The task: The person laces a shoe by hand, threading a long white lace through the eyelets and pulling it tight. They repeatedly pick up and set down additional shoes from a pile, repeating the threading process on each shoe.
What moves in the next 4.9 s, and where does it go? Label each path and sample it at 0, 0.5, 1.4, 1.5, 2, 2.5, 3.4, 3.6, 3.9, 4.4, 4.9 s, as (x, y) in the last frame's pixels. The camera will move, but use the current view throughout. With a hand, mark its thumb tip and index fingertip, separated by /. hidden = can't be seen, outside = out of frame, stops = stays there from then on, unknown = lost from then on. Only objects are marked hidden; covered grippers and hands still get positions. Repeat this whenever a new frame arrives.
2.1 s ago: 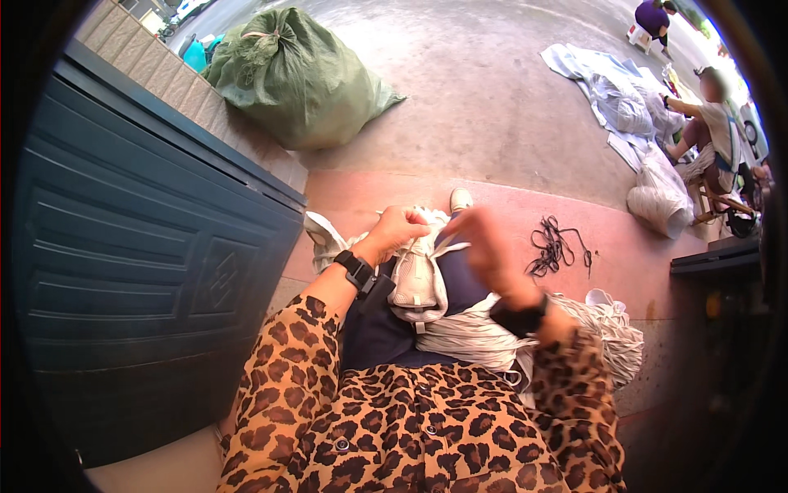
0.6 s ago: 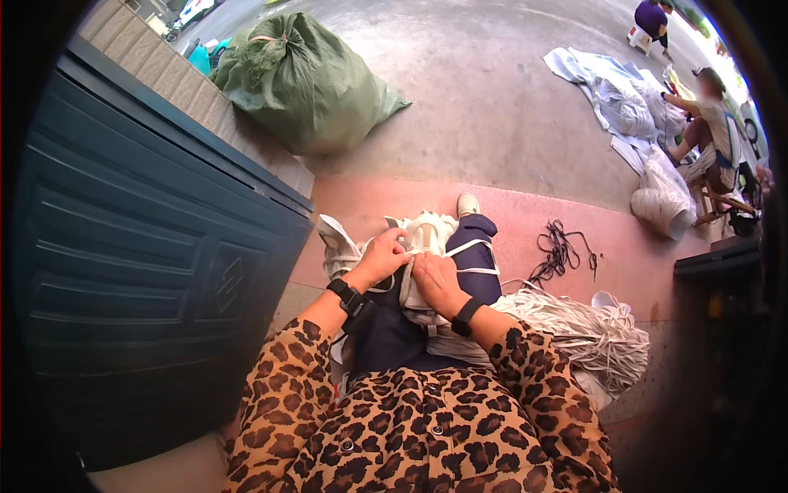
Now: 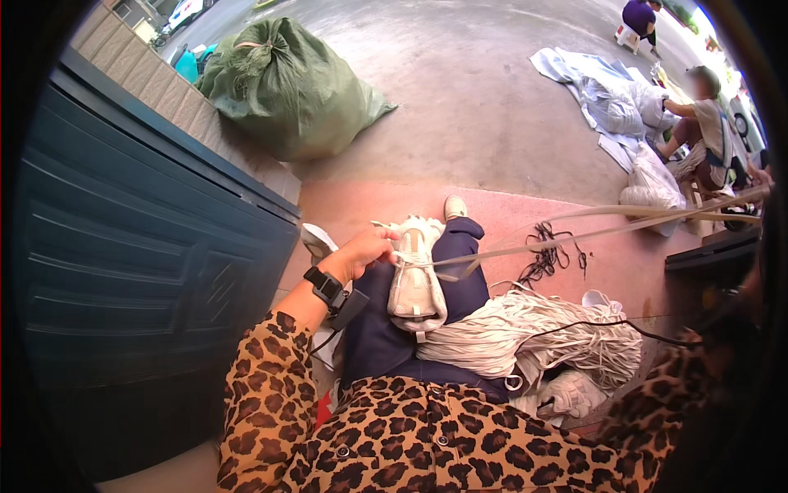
long white shoelace: (431, 264) (424, 262) (415, 267) (416, 267) (412, 266) (412, 265) (414, 267) (415, 267) (429, 268) (427, 246) (433, 274)
left hand: (396, 251)/(403, 240) (283, 168)/(286, 182) (394, 272)/(397, 273) (394, 277)/(394, 275) (387, 273)/(385, 275) (390, 265)/(387, 266) (401, 280)/(394, 275) (397, 283)/(396, 272) (419, 271)/(418, 265) (429, 239)/(426, 235) (399, 249)/(402, 240)

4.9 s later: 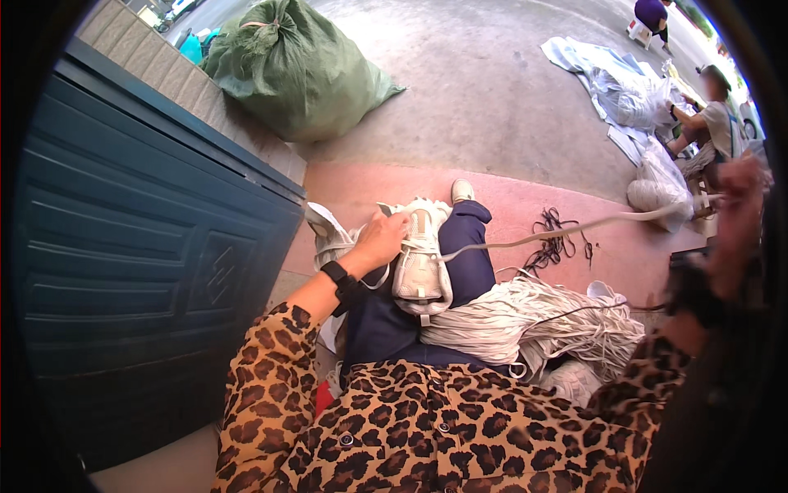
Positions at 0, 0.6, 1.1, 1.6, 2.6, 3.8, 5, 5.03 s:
long white shoelace: (438, 256) (409, 247) (430, 250) (431, 250) (418, 253) (418, 254) (427, 246) (425, 245)
left hand: (403, 231)/(406, 222) (393, 241)/(395, 226) (400, 238)/(407, 228) (364, 170)/(368, 186) (391, 263)/(396, 266) (400, 267)/(400, 259) (399, 249)/(397, 245) (395, 249)/(394, 245)
right hand: (715, 164)/(704, 176) (410, 261)/(414, 262) (713, 195)/(710, 207) (755, 206)/(753, 203) (442, 260)/(442, 259) (442, 266)/(443, 261) (615, 185)/(602, 188) (561, 193)/(552, 194)

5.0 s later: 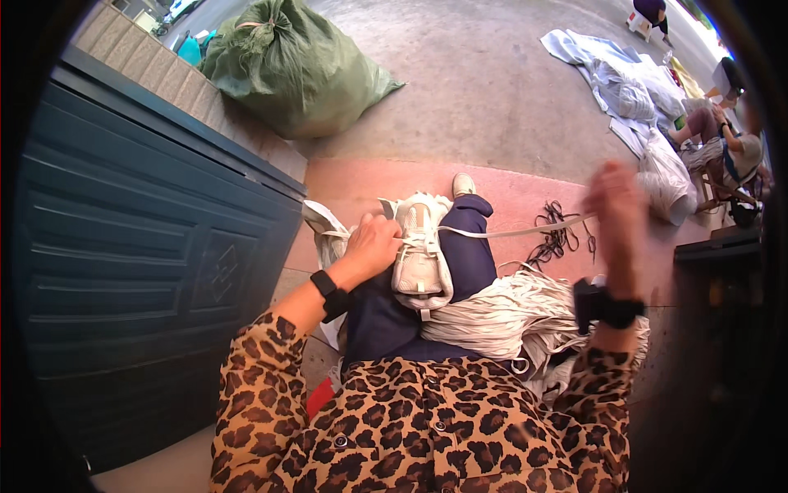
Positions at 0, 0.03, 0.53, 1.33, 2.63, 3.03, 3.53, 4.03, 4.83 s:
long white shoelace: (427, 239) (426, 238) (423, 235) (421, 243) (419, 246) (421, 242) (416, 244) (418, 243) (405, 233)
left hand: (400, 243)/(398, 239) (396, 243)/(394, 239) (402, 258)/(402, 253) (408, 249)/(407, 244) (413, 255)/(411, 252) (414, 259)/(418, 255) (403, 236)/(403, 238) (408, 253)/(406, 250) (427, 254)/(428, 250)
right hand: (620, 175)/(606, 178) (564, 183)/(555, 184) (431, 257)/(432, 255) (433, 254)/(434, 251) (428, 253)/(425, 243) (431, 255)/(427, 246) (428, 264)/(429, 246) (423, 245)/(422, 246) (408, 230)/(407, 229)

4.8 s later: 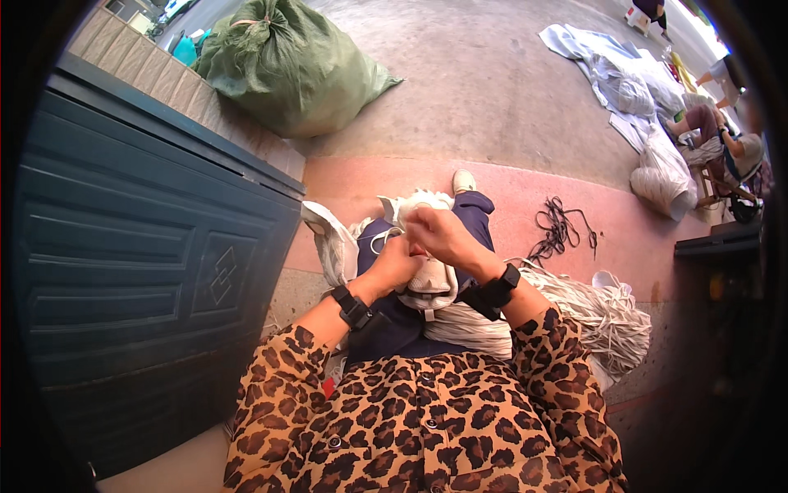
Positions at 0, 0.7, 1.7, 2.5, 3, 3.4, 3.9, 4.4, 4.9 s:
long white shoelace: (404, 234) (422, 246) (418, 254) (422, 254) (421, 256) (414, 251) (425, 251) (443, 248) (418, 246)
left hand: (427, 254)/(428, 250) (417, 240)/(418, 238) (355, 239)/(363, 237) (183, 259)/(187, 256) (267, 229)/(270, 229) (387, 246)/(391, 252) (413, 253)/(412, 252) (435, 255)/(434, 247) (397, 251)/(395, 249)
right hand: (407, 231)/(406, 230) (437, 257)/(437, 253) (439, 219)/(447, 204) (621, 217)/(615, 223) (550, 225)/(548, 227) (438, 252)/(428, 243) (444, 261)/(442, 243) (444, 250)/(442, 235) (434, 252)/(432, 240)

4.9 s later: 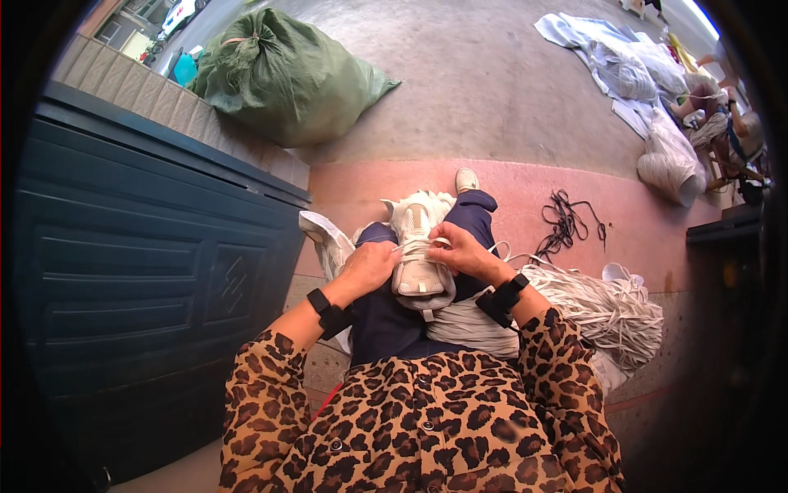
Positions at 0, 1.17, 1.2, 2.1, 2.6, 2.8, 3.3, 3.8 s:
left hand: (396, 254)/(395, 253) (405, 250)/(397, 243) (406, 253)/(399, 247) (408, 237)/(400, 239) (390, 241)/(389, 251) (289, 202)/(297, 201) (314, 224)/(317, 218) (397, 263)/(395, 263)
right hand: (433, 254)/(430, 242) (447, 265)/(453, 265) (447, 265)/(454, 266) (448, 262)/(455, 264) (502, 257)/(506, 248) (500, 259)/(503, 271) (456, 261)/(458, 266) (449, 264)/(449, 260)

